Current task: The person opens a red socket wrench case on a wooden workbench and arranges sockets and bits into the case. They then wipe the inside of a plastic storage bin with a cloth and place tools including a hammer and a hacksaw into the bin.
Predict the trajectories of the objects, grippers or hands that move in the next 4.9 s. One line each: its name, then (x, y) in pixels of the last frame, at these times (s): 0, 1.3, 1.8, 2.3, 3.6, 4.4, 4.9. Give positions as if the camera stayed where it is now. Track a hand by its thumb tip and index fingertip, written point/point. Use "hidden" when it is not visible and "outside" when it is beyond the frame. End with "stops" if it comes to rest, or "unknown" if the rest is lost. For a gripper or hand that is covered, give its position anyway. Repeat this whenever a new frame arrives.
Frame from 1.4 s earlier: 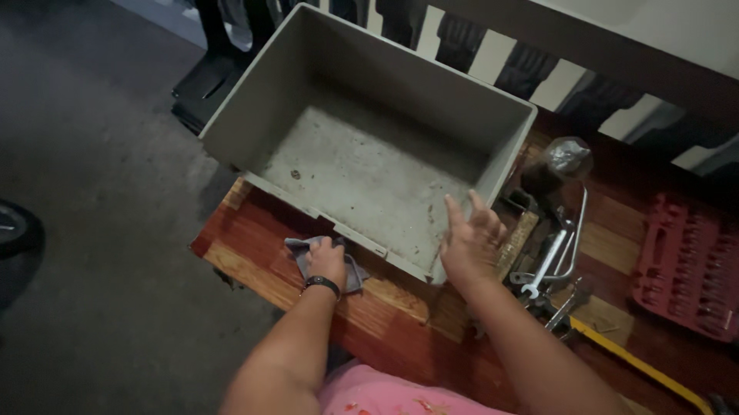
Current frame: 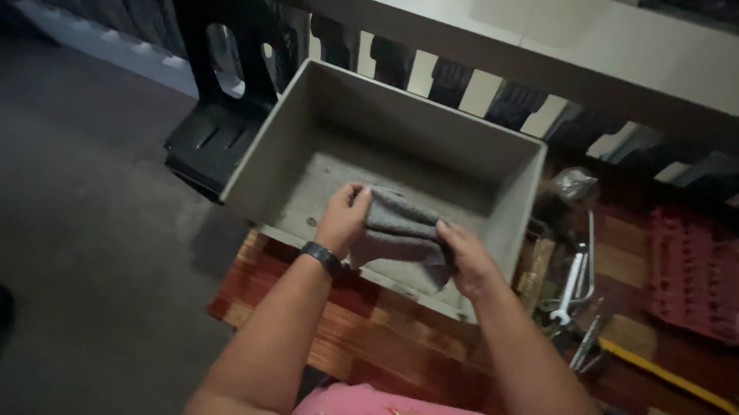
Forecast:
grey cloth: (401, 234) (427, 165) (328, 143) hidden (352, 223) (297, 223) (361, 163)
left hand: (368, 191)/(371, 190) (281, 155)/(272, 125) (256, 157)/(244, 128) (256, 159)/(241, 128) (268, 155)/(247, 126) (282, 170)/(274, 129) (316, 218)/(316, 191)
right hand: (441, 226)/(432, 231) (420, 174)/(426, 163) (340, 156)/(334, 144) (279, 209)/(278, 204) (346, 237)/(330, 220) (301, 223)/(283, 207) (350, 176)/(349, 170)

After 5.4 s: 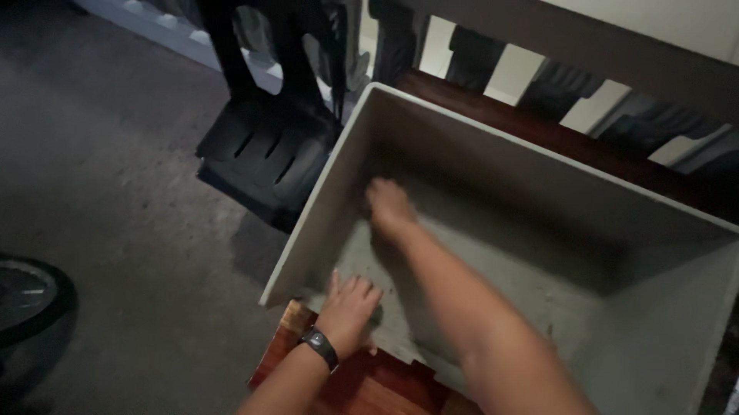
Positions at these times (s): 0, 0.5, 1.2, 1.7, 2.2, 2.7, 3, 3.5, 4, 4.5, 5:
grey cloth: (374, 196) (416, 302) (526, 396) (382, 256) (591, 321) (489, 219) (560, 256) (588, 335) (578, 393) (536, 386) (601, 347)
left hand: (371, 352)/(381, 292) (376, 350)/(381, 282) (380, 348)/(396, 296) (375, 348)/(379, 296) (413, 375)/(441, 302) (413, 370)/(446, 294) (417, 373)/(448, 296) (422, 377)/(453, 299) (427, 387)/(458, 307) stops
right hand: (373, 203)/(373, 199) (379, 338)/(366, 319) (516, 392)/(523, 390) (386, 288)/(375, 261) (576, 314)/(575, 310) (462, 233)/(467, 216) (549, 247)/(549, 254) (577, 321)/(584, 320) (559, 405)/(562, 404) (511, 368)/(509, 379) (575, 344)/(575, 344)

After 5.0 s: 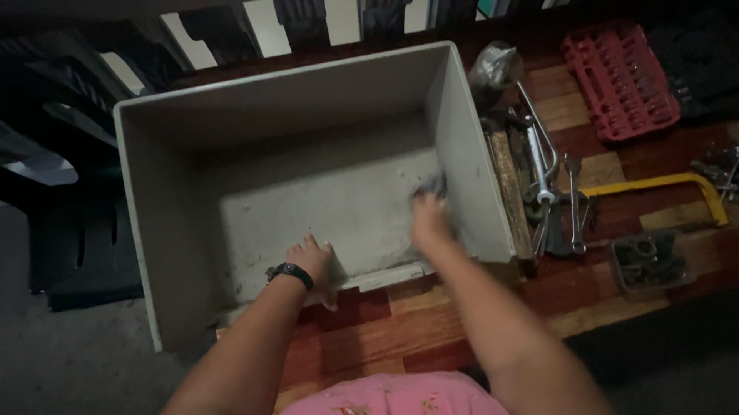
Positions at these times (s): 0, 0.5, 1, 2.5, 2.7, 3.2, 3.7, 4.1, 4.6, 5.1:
grey cloth: (431, 196) (436, 187) (465, 243) (354, 210) (288, 257) (241, 304) (228, 183) (225, 254) (246, 279) (219, 353)
left hand: (330, 313)/(324, 242) (329, 315)/(323, 243) (332, 313)/(326, 246) (170, 312)/(164, 285) (177, 312)/(173, 287) (176, 308)/(164, 279) (159, 302)/(134, 268) (156, 299)/(131, 266) (164, 300)/(139, 267) (161, 306)/(139, 270)
right hand: (414, 206)/(418, 207) (406, 191)/(405, 184) (435, 257)/(437, 252) (357, 233)/(347, 218) (307, 268)/(289, 264) (216, 300)/(203, 293) (217, 177)/(208, 168) (221, 277)/(206, 268) (227, 306)/(235, 304) (216, 357)/(224, 351)

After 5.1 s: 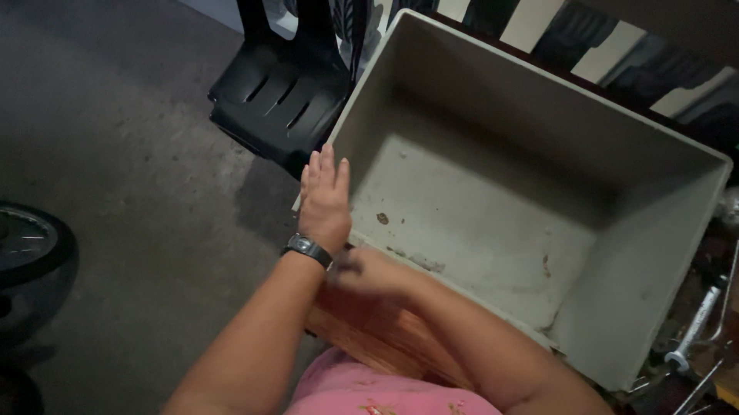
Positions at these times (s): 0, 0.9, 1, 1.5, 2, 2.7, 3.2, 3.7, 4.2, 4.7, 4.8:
grey cloth: (344, 269) (396, 242) (378, 235) (344, 290) (374, 194) (392, 169) (408, 149) (397, 152) (264, 259) (468, 266) (508, 275)
left hand: (333, 199)/(342, 159) (334, 199)/(342, 160) (334, 198)/(341, 159) (332, 199)/(342, 158) (336, 196)/(341, 156) (337, 196)/(342, 157) (334, 196)/(339, 156) (334, 196)/(337, 155) (345, 198)/(351, 149) (469, 184)/(473, 225) (498, 198)/(497, 239)
right hand: (343, 270)/(345, 269) (410, 260)/(392, 251) (389, 251)/(375, 241) (328, 254)/(325, 245) (366, 193)/(363, 181) (322, 249)/(322, 235) (402, 148)/(404, 148) (397, 181)/(393, 177) (293, 277)/(274, 266) (493, 233)/(463, 236) (558, 242)/(516, 240)

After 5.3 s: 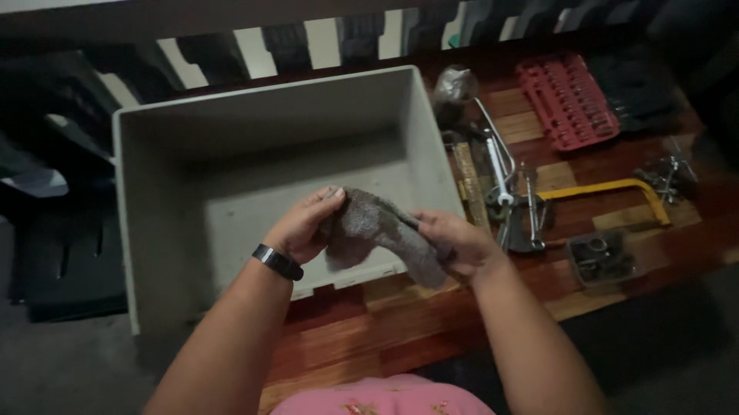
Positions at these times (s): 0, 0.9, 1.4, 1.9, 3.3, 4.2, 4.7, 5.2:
grey cloth: (379, 231) (611, 214) (603, 251) (606, 234) (523, 169) (609, 139) (552, 149) (565, 177)
claw hammer with wooden handle: (468, 182) (468, 182) (468, 182) (468, 178) (517, 200) (541, 186) (542, 190) (542, 159)
left hand: (342, 194)/(353, 196) (599, 257)/(608, 248) (542, 248)/(536, 226) (482, 229)/(465, 217) (513, 255)/(502, 244) (512, 233)/(501, 220) (513, 233)/(498, 218) (519, 205)/(515, 202)
right hand: (426, 223)/(401, 221) (580, 199)/(589, 180) (590, 223)/(582, 210) (631, 202)/(610, 210) (561, 125)/(532, 140) (609, 122)/(580, 114) (584, 117)/(562, 121) (610, 159)/(580, 142)

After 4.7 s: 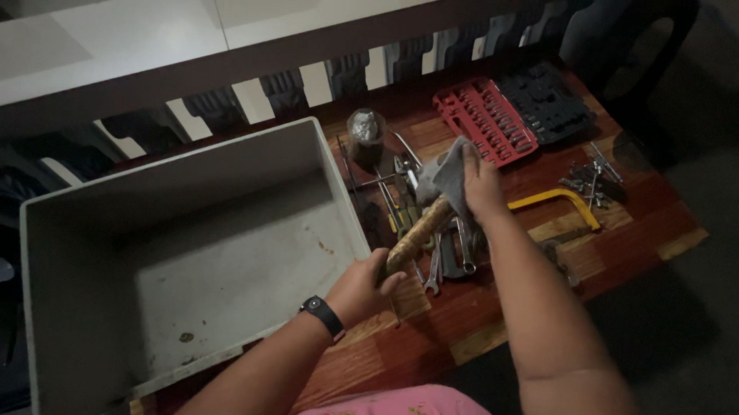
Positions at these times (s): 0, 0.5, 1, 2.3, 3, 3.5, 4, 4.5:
grey cloth: (448, 179) (450, 209) (406, 197) (401, 258) (285, 298) (232, 326) (239, 329) (241, 329)
claw hammer with wooden handle: (424, 227) (421, 197) (430, 186) (369, 164) (214, 246) (190, 281) (193, 280) (192, 271)
left hand: (404, 274)/(393, 258) (404, 245)/(408, 240) (412, 242)/(411, 238) (382, 194)/(382, 184) (249, 269)/(238, 259) (219, 301)/(214, 295) (219, 295)/(214, 292) (216, 290)/(206, 283)
right hand: (466, 146)/(455, 150) (485, 187)/(459, 173) (449, 160)/(437, 168) (398, 240)/(381, 239) (272, 271)/(280, 281) (213, 317)/(224, 321) (217, 326)/(229, 316) (221, 326)/(231, 319)

